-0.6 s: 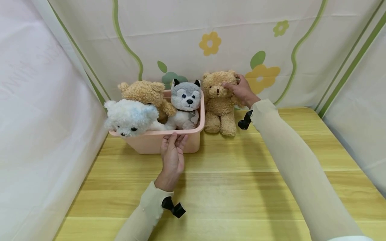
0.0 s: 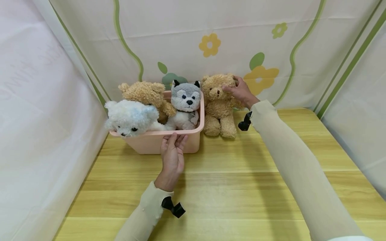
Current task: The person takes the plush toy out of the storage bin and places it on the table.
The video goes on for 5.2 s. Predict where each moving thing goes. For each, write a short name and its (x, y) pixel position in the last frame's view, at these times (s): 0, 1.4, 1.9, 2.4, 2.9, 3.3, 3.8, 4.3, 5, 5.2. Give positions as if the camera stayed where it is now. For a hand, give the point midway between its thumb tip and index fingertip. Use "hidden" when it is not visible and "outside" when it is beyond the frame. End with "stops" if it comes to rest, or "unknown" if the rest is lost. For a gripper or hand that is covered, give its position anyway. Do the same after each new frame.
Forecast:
gray and white husky plush: (185, 105) (185, 105) (185, 105) (185, 105) (185, 105) (183, 107) (182, 108) (181, 110) stops
right hand: (229, 80) (230, 73) (214, 71) (197, 80) (189, 87) (185, 91) (182, 97) (179, 98) stops

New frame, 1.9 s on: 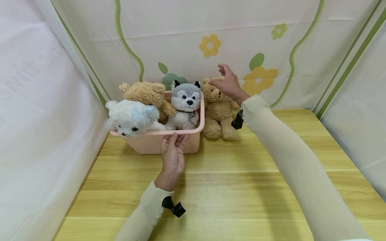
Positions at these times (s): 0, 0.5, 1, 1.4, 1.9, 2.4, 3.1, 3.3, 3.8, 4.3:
right hand: (214, 71) (197, 80) (189, 87) (186, 92) (182, 97) (180, 98) (178, 101) (178, 100) (180, 98) (181, 90)

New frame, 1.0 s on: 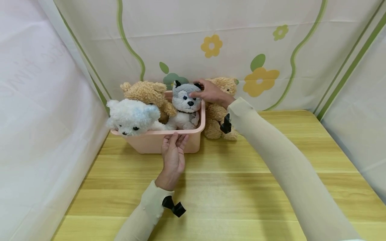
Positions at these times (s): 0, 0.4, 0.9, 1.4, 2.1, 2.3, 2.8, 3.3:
right hand: (190, 87) (187, 92) (183, 97) (181, 98) (179, 101) (179, 100) (182, 97) (182, 90)

